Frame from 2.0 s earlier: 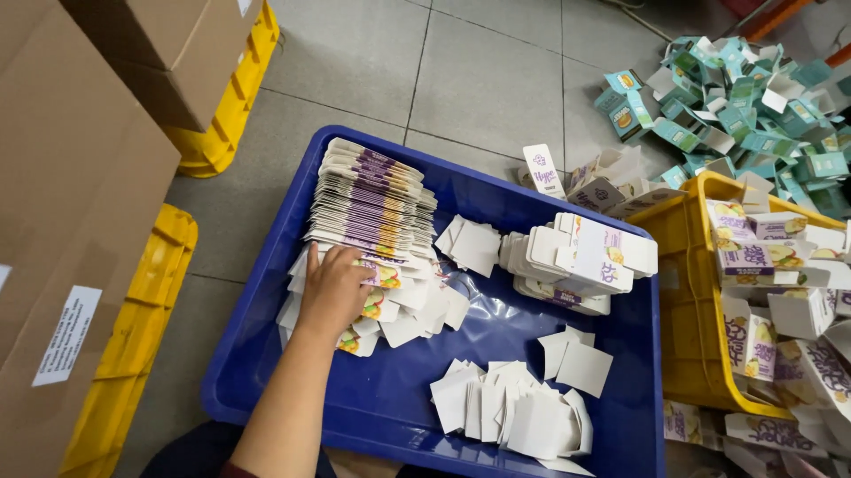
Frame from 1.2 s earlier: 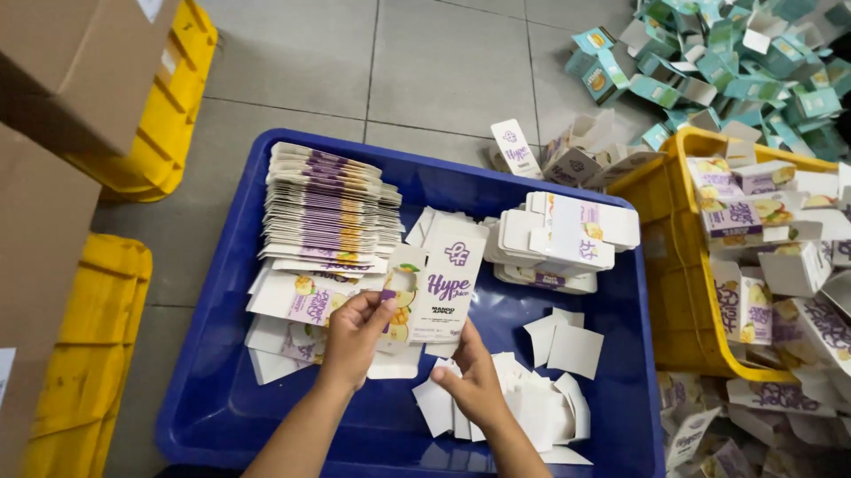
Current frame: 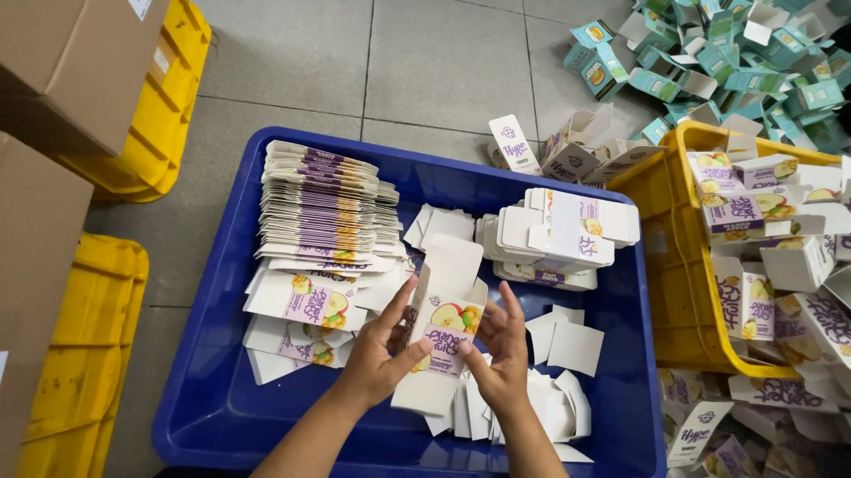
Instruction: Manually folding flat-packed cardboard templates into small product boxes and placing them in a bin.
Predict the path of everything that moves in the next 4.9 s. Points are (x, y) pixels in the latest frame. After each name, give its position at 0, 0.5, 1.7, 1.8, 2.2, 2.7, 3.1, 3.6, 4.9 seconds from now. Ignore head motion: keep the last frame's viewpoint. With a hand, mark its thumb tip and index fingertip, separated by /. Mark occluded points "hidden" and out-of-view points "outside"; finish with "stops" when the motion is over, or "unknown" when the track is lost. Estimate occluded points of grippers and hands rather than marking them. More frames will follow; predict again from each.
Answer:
white and purple fruit-print carton: (443, 329) (455, 341) (427, 359) (423, 362) (428, 352) (423, 359) (421, 359) (420, 362) (404, 350)
left hand: (430, 342)/(414, 279) (396, 324)/(413, 289) (419, 328)/(425, 304) (417, 328)/(422, 309) (432, 352)/(429, 329) (429, 350)/(431, 329) (428, 349)/(419, 313) (426, 346)/(422, 316) (373, 299)/(382, 295)
right hand: (460, 343)/(501, 287) (481, 329)/(505, 280) (445, 354)/(452, 318) (450, 355)/(448, 322) (455, 347)/(458, 339) (479, 341)/(466, 315) (456, 343)/(450, 327) (457, 339)/(451, 323) (453, 358)/(467, 296)

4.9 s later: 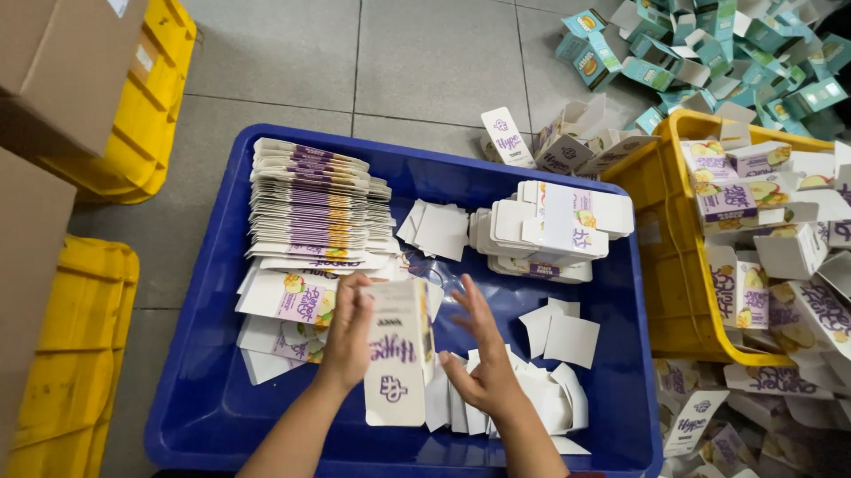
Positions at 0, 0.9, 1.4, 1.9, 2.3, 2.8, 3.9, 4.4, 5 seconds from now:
white and purple fruit-print carton: (398, 348) (386, 276) (392, 275) (416, 320) (409, 320) (431, 343) (409, 317) (410, 314) (411, 335)
white cardboard insert: (570, 340) (570, 340) (571, 339) (473, 321) (455, 337) hidden (457, 330) (447, 328) (455, 341)
left hand: (365, 297)/(375, 292) (399, 325)/(379, 285) (404, 322)/(381, 282) (404, 355)/(420, 319) (407, 358)/(415, 330) (409, 391)/(423, 327) (402, 341)/(382, 275) (391, 299)/(380, 271) (407, 316)/(403, 289)
right hand: (447, 354)/(459, 292) (488, 330)/(490, 297) (504, 344)/(535, 316) (477, 318)/(486, 292) (463, 339)/(440, 312) (464, 359)/(451, 326) (454, 352)/(460, 322) (461, 340)/(459, 324) (437, 355)/(432, 339)

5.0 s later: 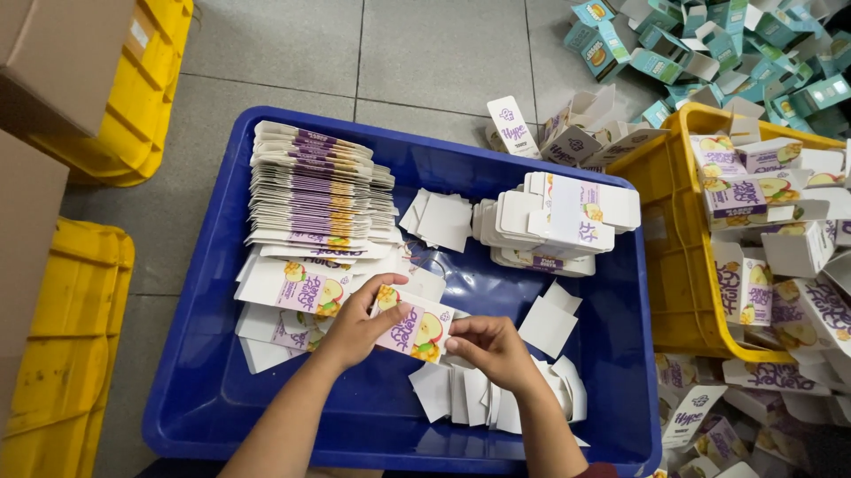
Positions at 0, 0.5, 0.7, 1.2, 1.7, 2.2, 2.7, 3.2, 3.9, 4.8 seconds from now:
white and purple fruit-print carton: (414, 325) (415, 324) (417, 322) (421, 328) (416, 320) (567, 278) hidden hidden hidden hidden
white and purple fruit-print carton: (294, 287) (294, 287) (294, 287) (294, 287) (294, 287) (294, 287) (293, 264) (290, 281) (286, 274) (294, 263)
left hand: (409, 306)/(405, 279) (406, 301)/(410, 290) (405, 300)/(409, 290) (410, 307)/(412, 296) (399, 301)/(405, 288) (388, 296)/(375, 251) (320, 289)/(333, 264) (304, 256)/(307, 252) (309, 295)/(327, 277) (303, 272)/(315, 264)
right hand: (439, 346)/(434, 330) (447, 341)/(442, 334) (455, 332)/(449, 330) (438, 336)/(429, 329) (456, 335)/(450, 316) (588, 338)/(599, 330) unknown

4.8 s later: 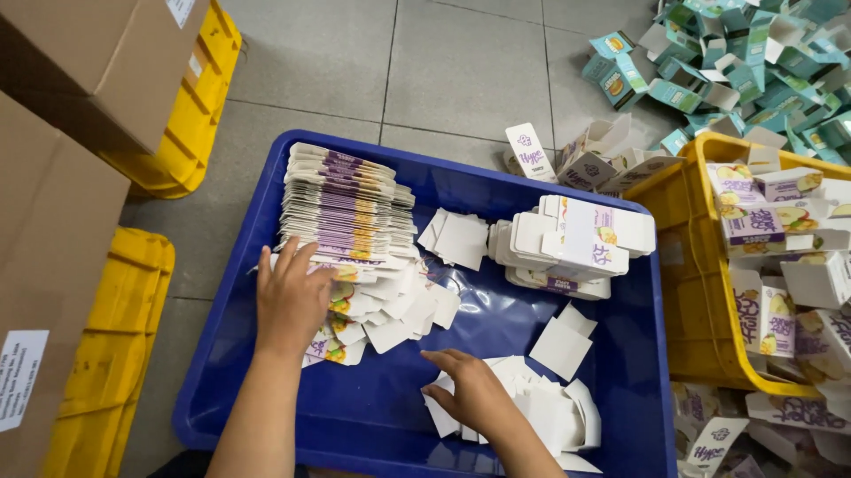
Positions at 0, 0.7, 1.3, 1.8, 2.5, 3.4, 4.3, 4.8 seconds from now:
white and purple fruit-print carton: (316, 272) (433, 314) (461, 331) (468, 351) (443, 349) (431, 366) (428, 379) (427, 377)
left hand: (324, 282)/(336, 275) (407, 312)/(407, 308) (436, 342)/(437, 316) (438, 376)/(471, 326) (450, 364)/(434, 305) (443, 360)/(448, 325) (449, 371)/(447, 304) (449, 378)/(460, 315)
right hand: (425, 390)/(421, 353) (461, 346)/(458, 311) (448, 366)/(481, 300) (494, 339)/(456, 333) (450, 370)/(472, 309) (484, 338)/(504, 322) (474, 346)/(466, 329) (471, 346)/(463, 330)

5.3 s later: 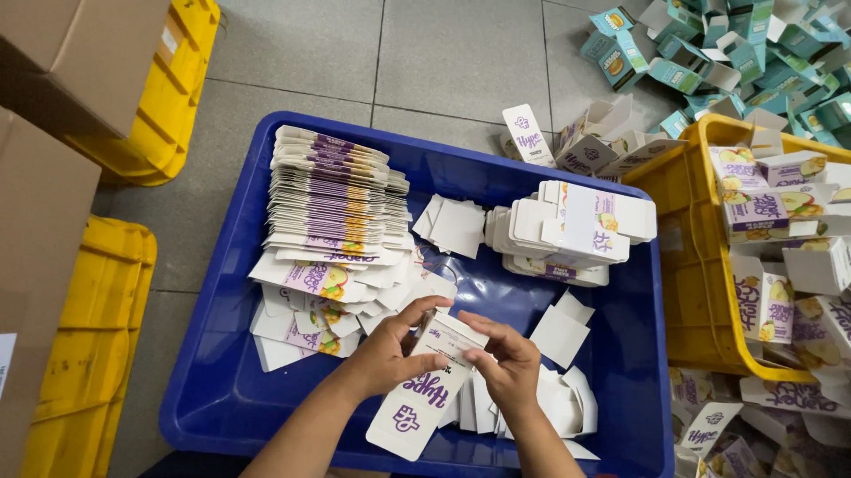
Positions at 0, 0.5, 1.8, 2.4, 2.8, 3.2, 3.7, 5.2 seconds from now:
white and purple fruit-print carton: (428, 374) (427, 375) (435, 354) (354, 255) (394, 283) (443, 345) (424, 318) (420, 316)
white cardboard insert: hidden hidden hidden (445, 389) (441, 346) (491, 325) (460, 328) (465, 306)
left hand: (448, 361)/(454, 305) (450, 361)/(453, 318) (405, 298)/(440, 312) (361, 269)/(353, 245) (393, 302)/(394, 275) (435, 374)/(449, 339) (422, 333)/(427, 313) (413, 336)/(427, 312)
right hand: (466, 352)/(471, 328) (460, 351)/(466, 336) (437, 372)/(441, 333) (453, 384)/(443, 344) (463, 332)/(465, 333) (486, 317)/(489, 298) (437, 378)/(460, 300) (464, 338)/(462, 330)

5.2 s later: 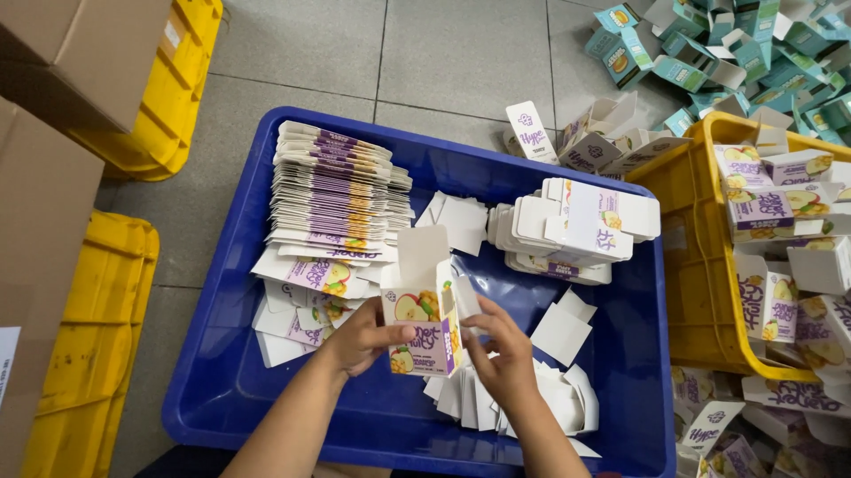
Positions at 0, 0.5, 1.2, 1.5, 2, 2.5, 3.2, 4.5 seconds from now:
white and purple fruit-print carton: (422, 312) (423, 289) (446, 327) (448, 331) (430, 307) (435, 323) (451, 340) (794, 362)
white cardboard insert: (467, 303) (497, 312) (495, 317) (493, 319) (486, 315) hidden hidden hidden
left hand: (415, 332)/(428, 308) (403, 308)/(404, 270) (410, 307)/(395, 258) (423, 338)/(415, 276) (414, 328)/(400, 276) (422, 343)/(420, 293) (437, 355)/(437, 306) (349, 302)/(356, 272)
right hand: (466, 335)/(463, 326) (519, 329)/(510, 312) (499, 326)/(476, 311) (511, 318)/(491, 301) (489, 337)/(494, 295) (465, 350)/(477, 326) (473, 343)/(490, 321) (824, 400)/(822, 422)

